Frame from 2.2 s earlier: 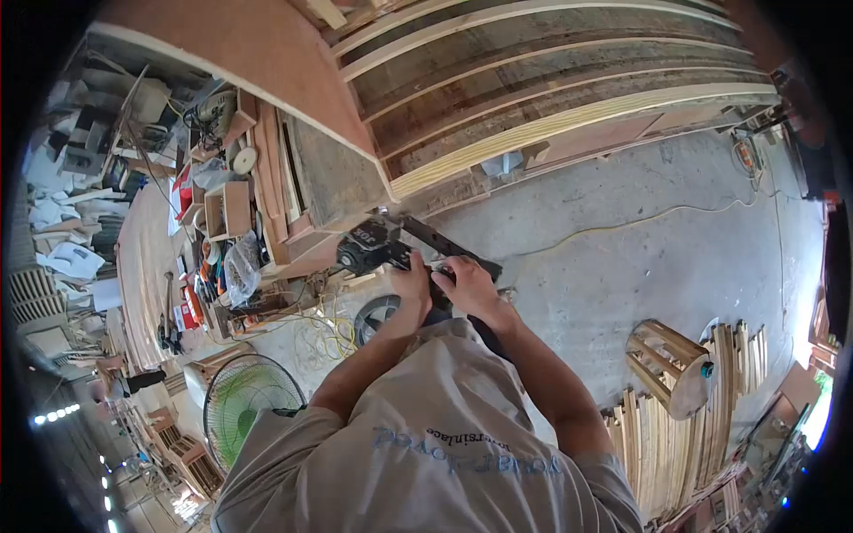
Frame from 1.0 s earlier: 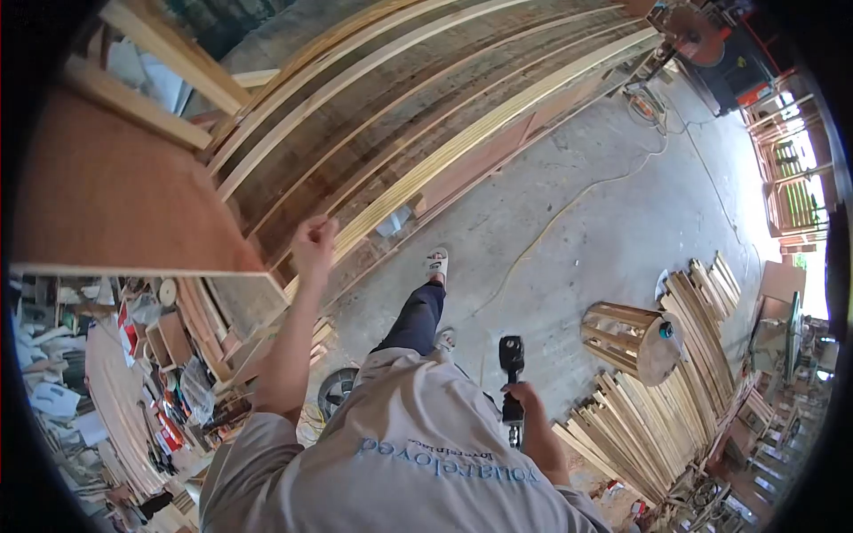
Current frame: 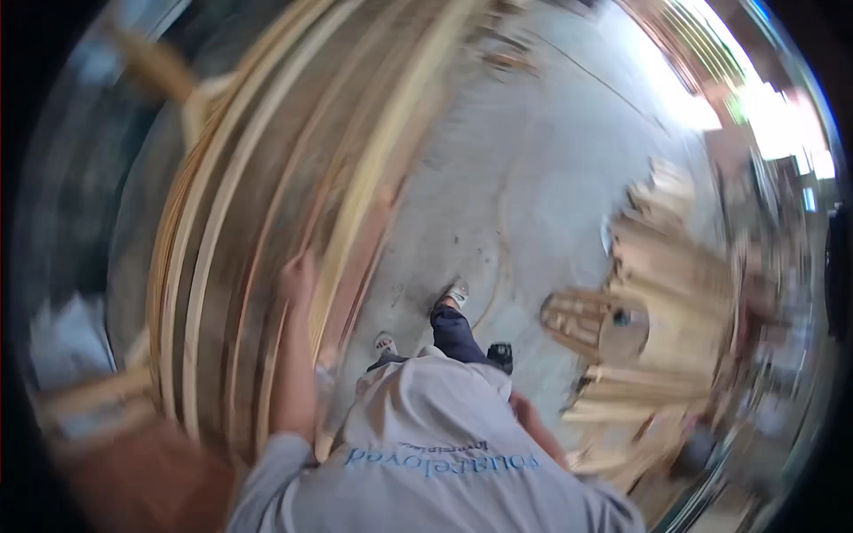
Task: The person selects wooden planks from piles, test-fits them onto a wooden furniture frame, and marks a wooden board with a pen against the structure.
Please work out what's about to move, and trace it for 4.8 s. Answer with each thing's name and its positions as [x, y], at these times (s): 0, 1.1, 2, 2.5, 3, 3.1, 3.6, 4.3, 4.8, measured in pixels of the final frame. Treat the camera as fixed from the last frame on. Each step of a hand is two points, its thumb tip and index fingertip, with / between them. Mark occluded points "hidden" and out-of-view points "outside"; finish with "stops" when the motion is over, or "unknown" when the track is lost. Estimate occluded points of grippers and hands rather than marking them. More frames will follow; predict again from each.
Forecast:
black nail gun: [500, 361] [604, 365] [612, 341] [599, 343] [609, 342] [620, 336] [634, 337] stops
left hand: [307, 251]/[313, 264] [477, 221]/[474, 222] [540, 236]/[533, 246] [526, 235]/[515, 244] [430, 129]/[411, 116] [406, 111]/[383, 96] [421, 81]/[403, 75] [406, 91]/[390, 85] [575, 116]/[566, 116]
right hand: [504, 388]/[505, 391] [613, 351]/[610, 355] [622, 336]/[618, 347] [615, 341]/[609, 354] [628, 335]/[622, 342] [633, 325]/[630, 330] [615, 280]/[612, 285] [639, 241]/[636, 247] [634, 183]/[633, 192]

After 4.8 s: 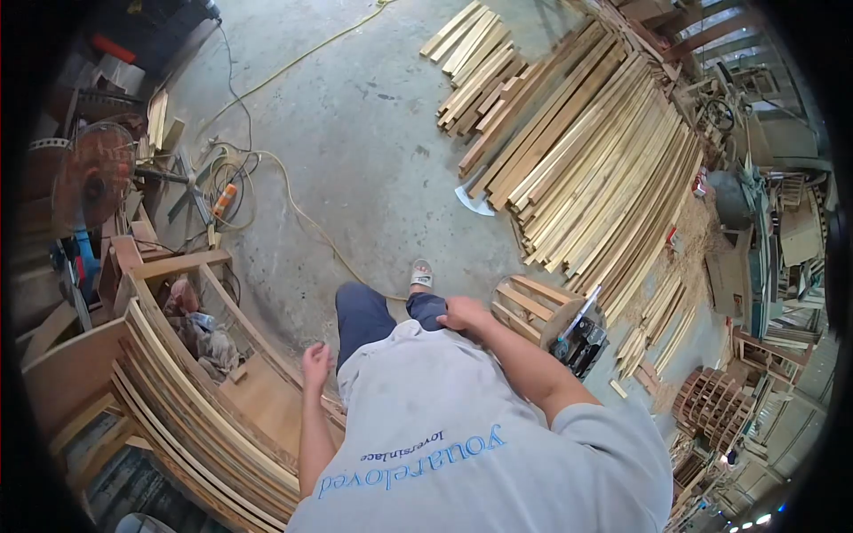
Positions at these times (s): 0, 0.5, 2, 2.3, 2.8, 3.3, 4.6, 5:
wide pale pine plank: [449, 27] [449, 27] [449, 27] [449, 27] [443, 11] [451, 21] [447, 20] outside
thin pale pine plank: [458, 32] [458, 32] [458, 32] [458, 32] [445, 17] [451, 26] [447, 26] [426, 1]
pair of pale wooden slats: hidden hidden hidden hidden hidden [467, 108] [479, 79] [471, 29]
dark brown wooden plank: hidden hidden hidden hidden hidden [454, 104] [473, 72] [457, 24]
left hand: [326, 348]/[322, 347] [329, 189]/[324, 191] [421, 32]/[418, 34] [419, 21]/[418, 25] [415, 22]/[413, 30] [426, 28]/[427, 43] [417, 41]/[416, 52] [407, 24]/[402, 30]
right hand: [440, 320]/[450, 311] [426, 208]/[444, 215] [426, 62]/[428, 68] [426, 42]/[448, 46] [420, 34]/[432, 43] [438, 113]/[447, 121] [452, 89]/[461, 97] [425, 24]/[427, 30]

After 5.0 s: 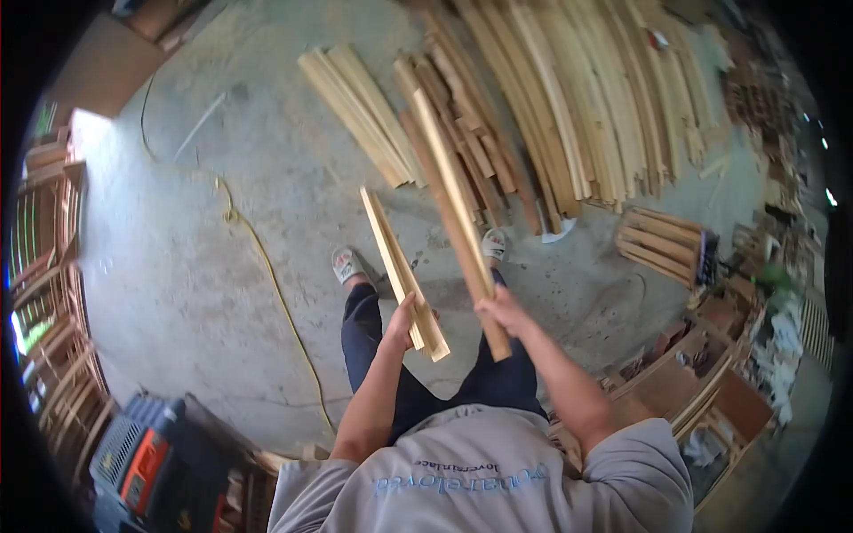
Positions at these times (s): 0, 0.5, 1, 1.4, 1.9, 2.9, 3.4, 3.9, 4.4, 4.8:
wide pale pine plank: [392, 266] [420, 343] [510, 395] [507, 374] [424, 231] [416, 212] [404, 218] [433, 271] [589, 259] [738, 329]
thin pale pine plank: [409, 277] [426, 340] [504, 388] [507, 368] [425, 255] [417, 222] [407, 228] [426, 284] [553, 379] [609, 418]
pair of pale wooden slats: [449, 187] hidden hidden hidden [447, 236] [431, 177] [434, 178] [500, 253] [561, 386] [577, 443]
dark brown wooden plank: [449, 220] [441, 377] [493, 392] [497, 378] [446, 229] [440, 175] [440, 175] hidden hidden hidden
left hand: [413, 293]/[430, 306] [435, 354]/[438, 357] [492, 392]/[489, 397] [495, 385]/[493, 388] [439, 287]/[437, 290] [446, 247]/[442, 249] [437, 258]/[433, 259] [421, 285]/[430, 298] [584, 251]/[579, 251] [707, 332]/[700, 324]
right hand: [476, 304]/[477, 296] [441, 402]/[434, 408] [496, 427]/[491, 428] [496, 418]/[491, 416] [462, 295]/[470, 285] [450, 215]/[459, 210] [458, 226]/[457, 228] [539, 349]/[525, 348] [531, 446]/[525, 442] [556, 453]/[551, 452]

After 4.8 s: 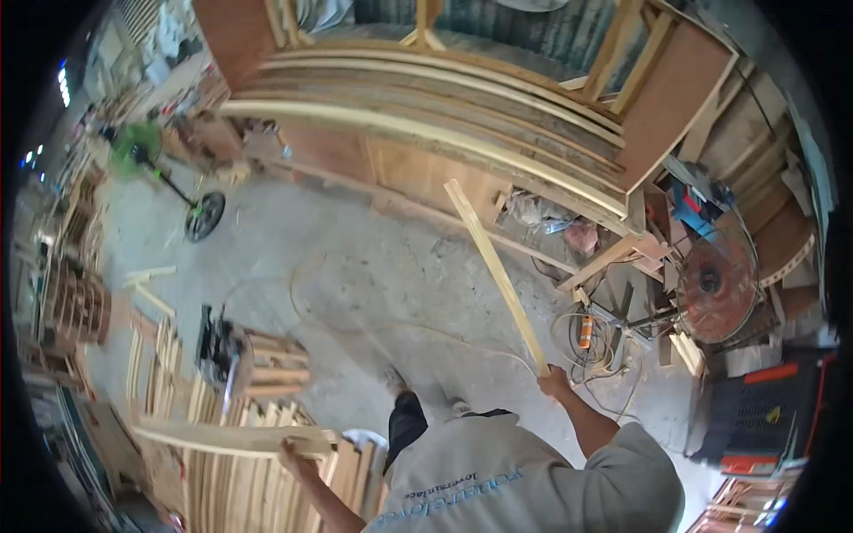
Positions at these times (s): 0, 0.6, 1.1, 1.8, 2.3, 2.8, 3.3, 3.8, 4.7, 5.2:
wide pale pine plank: [233, 441] [403, 154] [512, 85] [360, 102] [283, 79] [275, 56] [268, 41] [282, 32] [307, 66] [307, 66]
thin pale pine plank: [453, 381] [411, 174] [519, 91] [459, 64] [331, 49] [264, 51] stops
pair of pale wooden slats: [500, 277] [514, 208] [556, 117] [528, 92] stops
left hand: [283, 439]/[287, 433] [398, 247]/[402, 235] [516, 132]/[514, 135] [319, 144]/[308, 140] [265, 110]/[252, 110] [252, 82]/[245, 79] [245, 81]/[241, 74] [222, 107]/[221, 110] [205, 94]/[204, 97] [216, 97]/[213, 97]
right hand: [539, 378]/[540, 371] [499, 324]/[501, 325] [547, 160]/[551, 167] [444, 155]/[452, 161] [325, 84]/[333, 89] [296, 41]/[295, 48] [287, 16]/[288, 20] [305, 4]/[309, 9] [204, 7]/[208, 3] [163, 23]/[167, 16]

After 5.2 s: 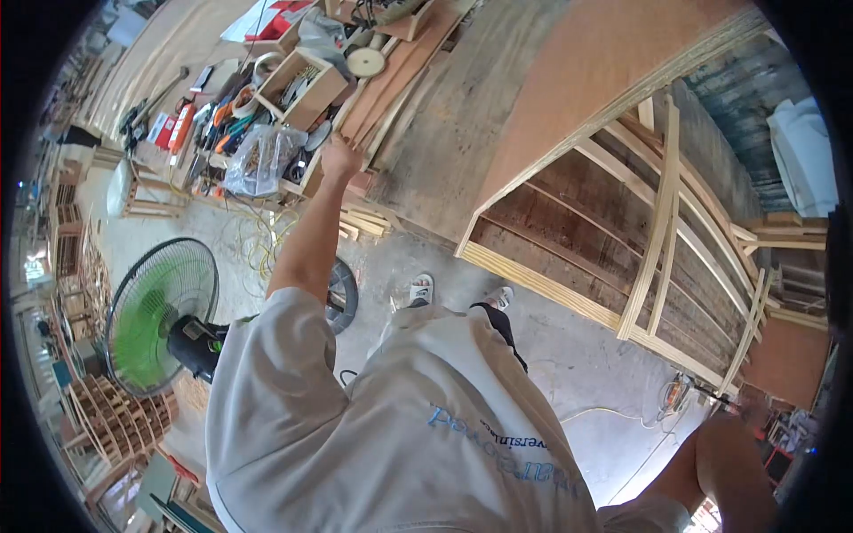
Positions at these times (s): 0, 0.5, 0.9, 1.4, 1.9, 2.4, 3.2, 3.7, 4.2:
reddish plywood strip: [380, 91] [381, 100] [388, 161] [389, 168] [400, 171] [427, 194] [561, 148] [531, 135] [527, 126]
black marker pen: hidden [783, 432] [571, 481] [513, 317] [501, 289] [496, 278] [550, 270] [604, 290] [614, 256]
left hand: [359, 146]/[342, 136] [376, 167]/[359, 154] [380, 237]/[386, 234] [379, 235]/[381, 240] [412, 238]/[419, 242] [438, 261]/[430, 245] [566, 171]/[559, 136] [546, 133]/[551, 113] [544, 117]/[545, 97]

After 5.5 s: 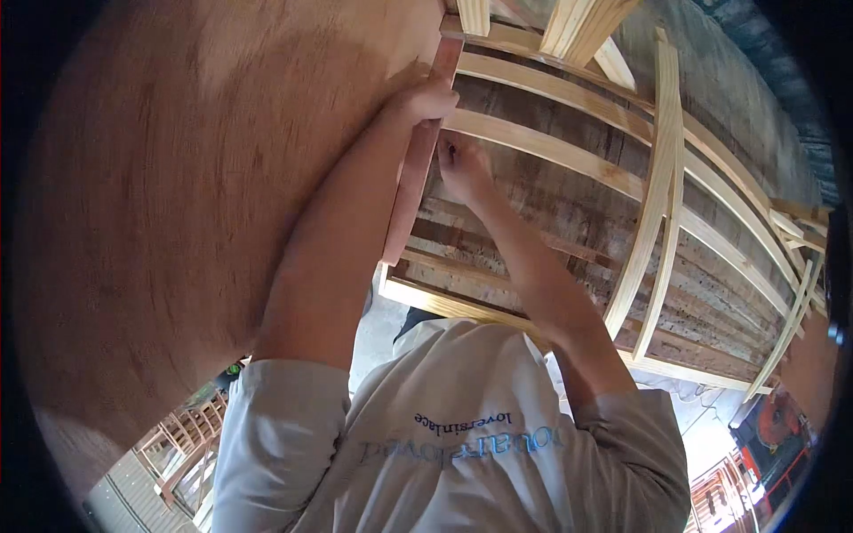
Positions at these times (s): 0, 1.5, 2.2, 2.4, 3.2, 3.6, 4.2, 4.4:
reddish plywood strip: [420, 151] [416, 166] [423, 135] [424, 133] [419, 161] stops
black marker pen: [450, 152] [414, 227] [415, 227] [415, 228] [417, 223] [447, 225] [428, 222] [431, 247]
left hand: [449, 102]/[444, 101] [430, 164]/[435, 145] [430, 163]/[435, 152] [429, 165]/[435, 152] [426, 179]/[436, 155] [417, 194]/[445, 148] [411, 191]/[444, 146] [413, 189]/[434, 150]
right hand: [445, 144]/[444, 135] [407, 233]/[413, 228] [408, 233]/[415, 228] [409, 233]/[415, 229] [407, 231]/[417, 225] [438, 224]/[435, 229] [431, 223]/[434, 215] [425, 242]/[430, 232]

